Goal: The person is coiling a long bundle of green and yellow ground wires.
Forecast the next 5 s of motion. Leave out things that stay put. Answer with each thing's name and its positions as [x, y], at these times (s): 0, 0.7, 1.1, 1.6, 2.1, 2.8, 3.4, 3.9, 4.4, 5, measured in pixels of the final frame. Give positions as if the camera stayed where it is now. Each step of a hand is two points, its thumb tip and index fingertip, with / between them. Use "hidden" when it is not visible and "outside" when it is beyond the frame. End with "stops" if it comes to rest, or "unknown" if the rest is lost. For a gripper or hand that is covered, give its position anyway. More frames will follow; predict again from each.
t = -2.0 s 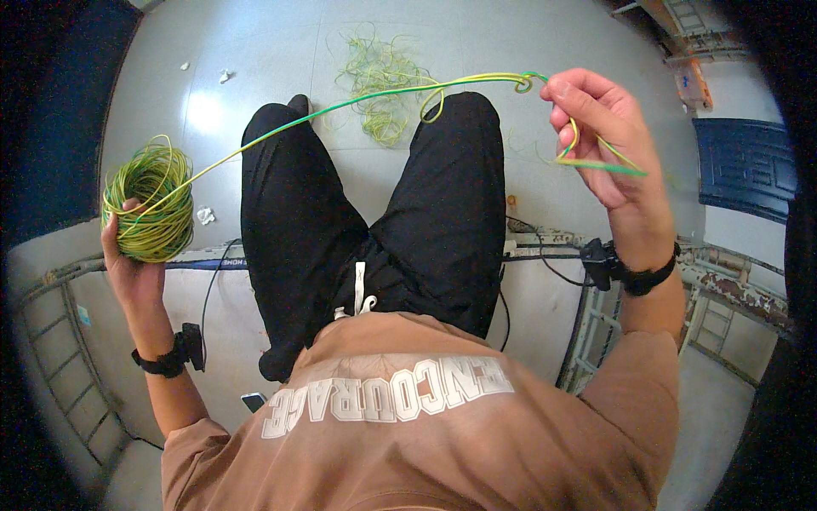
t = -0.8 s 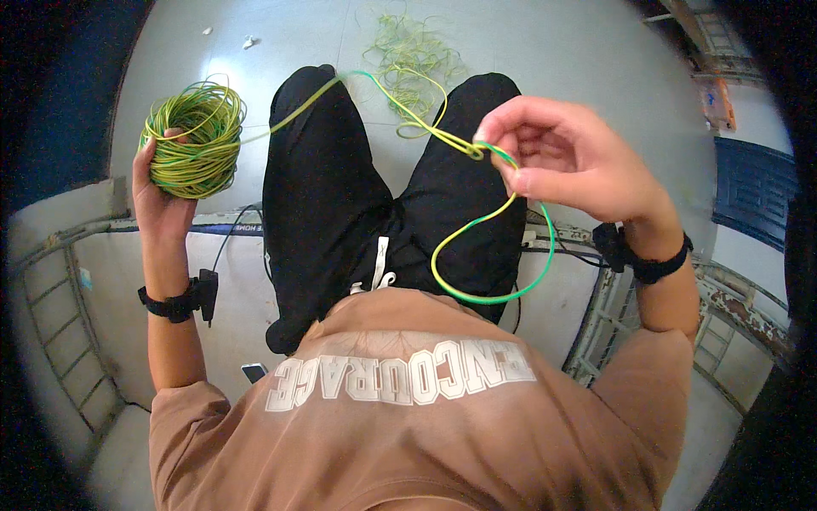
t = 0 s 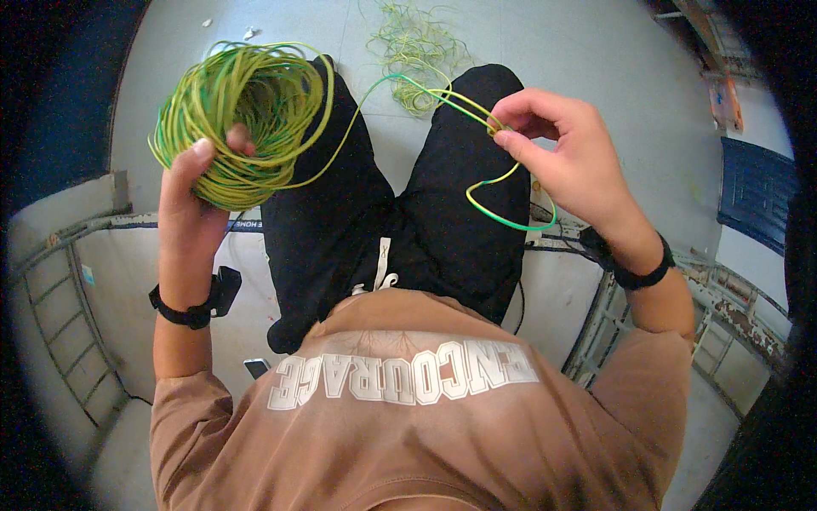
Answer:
green and yellow wire bundle: [243, 124] [268, 124] [301, 118] [346, 82] [351, 77] [358, 114] [355, 117] [376, 127] [374, 123] [358, 133]
left hand: [196, 144]/[224, 112] [242, 145]/[263, 107] [298, 130]/[317, 105] [390, 112]/[391, 94] [418, 168]/[389, 95] [403, 158]/[403, 120] [376, 139]/[395, 118] [349, 151]/[409, 125] [326, 135]/[383, 115] [340, 154]/[374, 125]
right hand: [505, 135]/[499, 122] [513, 118]/[532, 119] [482, 136]/[468, 127] [439, 153]/[426, 137] [433, 151]/[429, 135] [417, 185]/[421, 171] [419, 151]/[425, 97] [427, 129]/[438, 124] [486, 113]/[496, 115] [507, 128]/[473, 82]

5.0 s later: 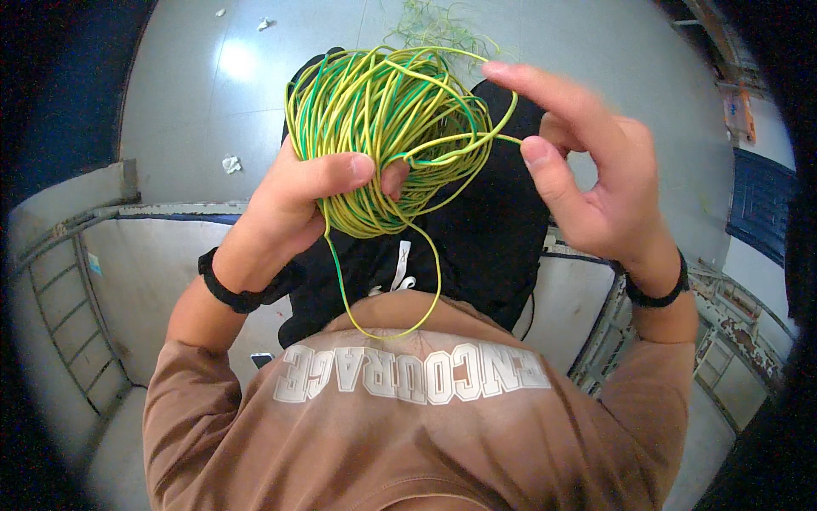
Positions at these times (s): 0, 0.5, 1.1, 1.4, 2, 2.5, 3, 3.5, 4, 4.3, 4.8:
green and yellow wire bundle: [387, 138] [401, 138] [371, 135] [323, 135] [328, 131] [367, 132] [340, 127] [364, 144] [368, 146] [352, 142] [352, 142]
left hand: [368, 161]/[402, 129] [415, 171]/[431, 123] [334, 139]/[377, 122] [258, 138]/[311, 114] [274, 153]/[327, 115] [380, 176]/[390, 122] [314, 178]/[343, 115] [343, 196]/[366, 129] [333, 188]/[364, 127] [302, 166]/[347, 125] [308, 175]/[356, 131]
right hand: [542, 143]/[512, 93] [510, 144]/[487, 129] [598, 80]/[622, 108] [683, 88]/[681, 98] [599, 154]/[606, 153] [482, 127]/[476, 130] [618, 167]/[562, 172] [619, 145]/[609, 163] [598, 187]/[594, 183] [600, 230]/[589, 217] [651, 111]/[618, 102]

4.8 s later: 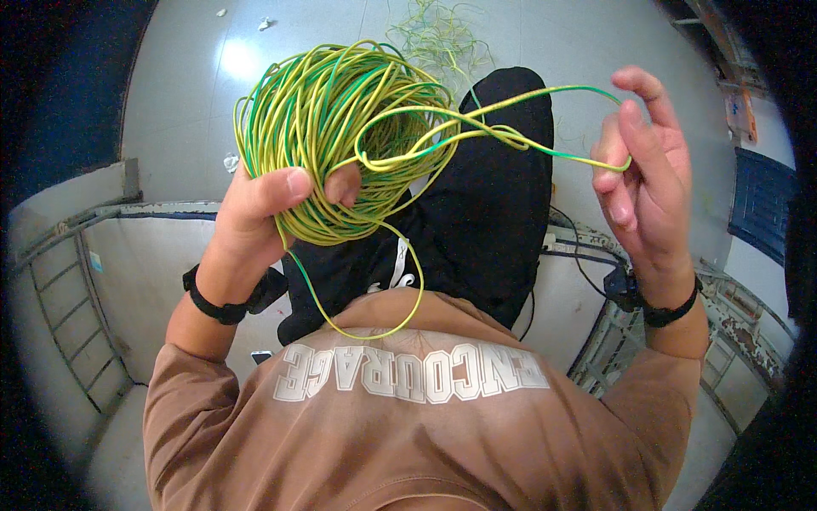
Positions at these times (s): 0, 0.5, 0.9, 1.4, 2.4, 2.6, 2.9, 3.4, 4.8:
green and yellow wire bundle: [345, 139] [353, 147] [360, 148] [377, 148] [365, 141] [343, 134] [263, 121] [271, 120] [370, 155]
left hand: [302, 172]/[351, 130] [313, 179]/[360, 135] [324, 184]/[367, 141] [347, 181]/[382, 144] [309, 160]/[363, 130] [239, 142]/[311, 112] [177, 148]/[234, 108] [203, 149]/[251, 110] [415, 216]/[407, 165]
right hand: [645, 105]/[611, 96] [616, 163]/[612, 141] [608, 170]/[597, 127] [600, 203]/[600, 154] [637, 102]/[565, 90] [669, 109]/[634, 68] [701, 103]/[697, 87] [617, 154]/[612, 139] [507, 131]/[461, 154]

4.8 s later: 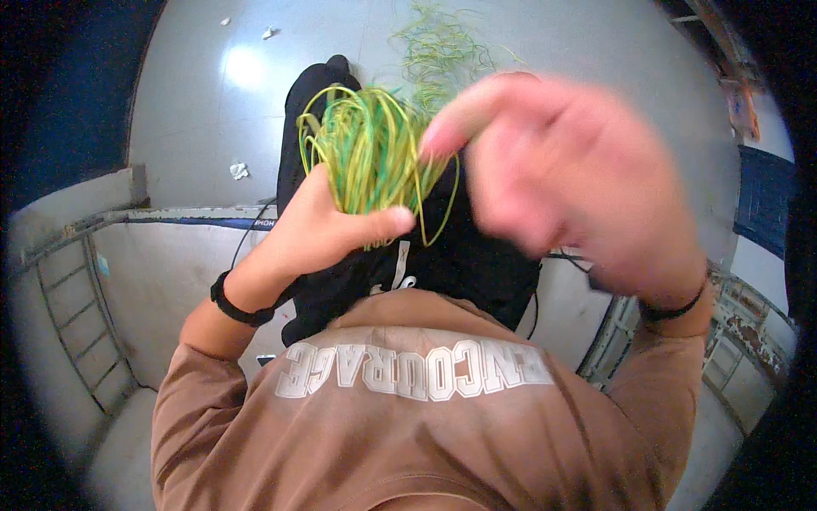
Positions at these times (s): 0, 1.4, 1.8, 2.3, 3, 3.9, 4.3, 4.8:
green and yellow wire bundle: [365, 156] [369, 170] [361, 171] [347, 230] [364, 133] [321, 100] [334, 98] [347, 209]
left hand: [412, 216]/[405, 167] [231, 201]/[308, 166] [369, 230]/[375, 180] [266, 276]/[330, 199] [347, 155]/[370, 128] [358, 150]/[347, 123] [279, 167]/[318, 77] [274, 327]/[310, 207]
right hand: [489, 127]/[449, 152] [429, 307]/[432, 299] [475, 191]/[483, 206] [520, 150]/[551, 143] [357, 310]/[356, 260] [387, 256]/[397, 264] [398, 281]/[414, 266] [491, 145]/[505, 137]

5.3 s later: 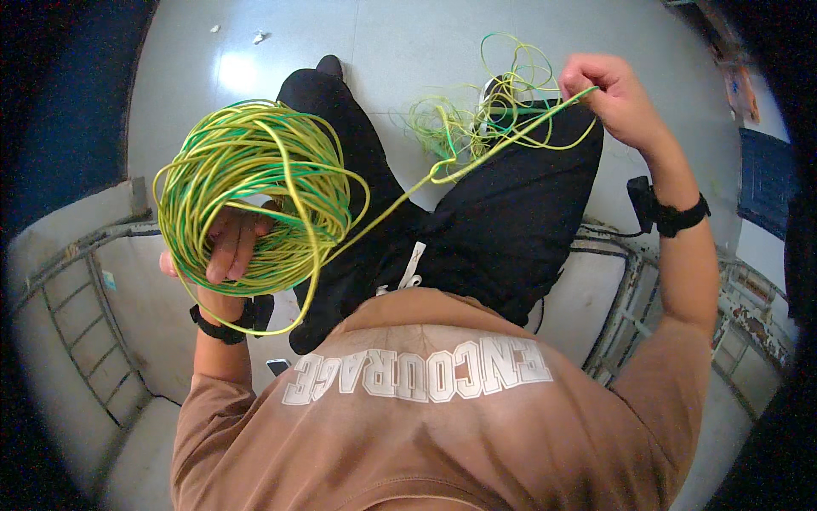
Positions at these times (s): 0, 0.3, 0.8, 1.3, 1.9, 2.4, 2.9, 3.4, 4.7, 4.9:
green and yellow wire bundle: [253, 199] [275, 208] [267, 214] [133, 208] [198, 154] [269, 215] [328, 163] [375, 240] [373, 114] [354, 117]
left hand: [184, 278]/[227, 191] [190, 274]/[246, 207] [185, 268]/[220, 216] [111, 263]/[112, 240] [127, 227]/[155, 173] [195, 311]/[204, 224] [281, 192]/[341, 135] [349, 313]/[365, 218] [346, 174]/[341, 134] [267, 150]/[304, 107]
right hand: [562, 79]/[566, 95] [587, 63]/[591, 91] [660, 45]/[664, 67] [712, 163]/[709, 166] [556, 107]/[530, 64] [524, 154]/[550, 179] [376, 308]/[384, 291] [569, 72]/[602, 86] [359, 228]/[371, 203] [358, 306]/[362, 276]

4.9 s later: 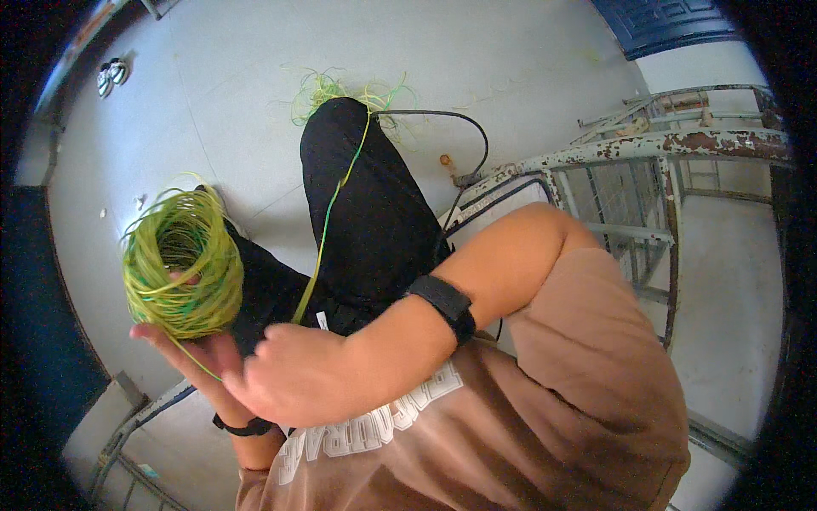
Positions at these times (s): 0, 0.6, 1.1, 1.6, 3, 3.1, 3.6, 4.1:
green and yellow wire bundle: [183, 264] [226, 297] [173, 267] [191, 281] [184, 338] [174, 327] [101, 297] [167, 275]
left hand: [150, 319]/[160, 274] [251, 340]/[228, 298] [130, 332]/[145, 279] [233, 305]/[219, 277] [244, 372]/[223, 344] [243, 350]/[220, 326] [126, 268]/[122, 261] [115, 393]/[116, 304]
right hand: [263, 392]/[255, 368] [211, 246]/[249, 230] [295, 384]/[295, 369] [209, 245]/[240, 234] [221, 42]/[259, 37] [199, 60]/[240, 58] [257, 375]/[239, 363] [266, 211]/[265, 206]

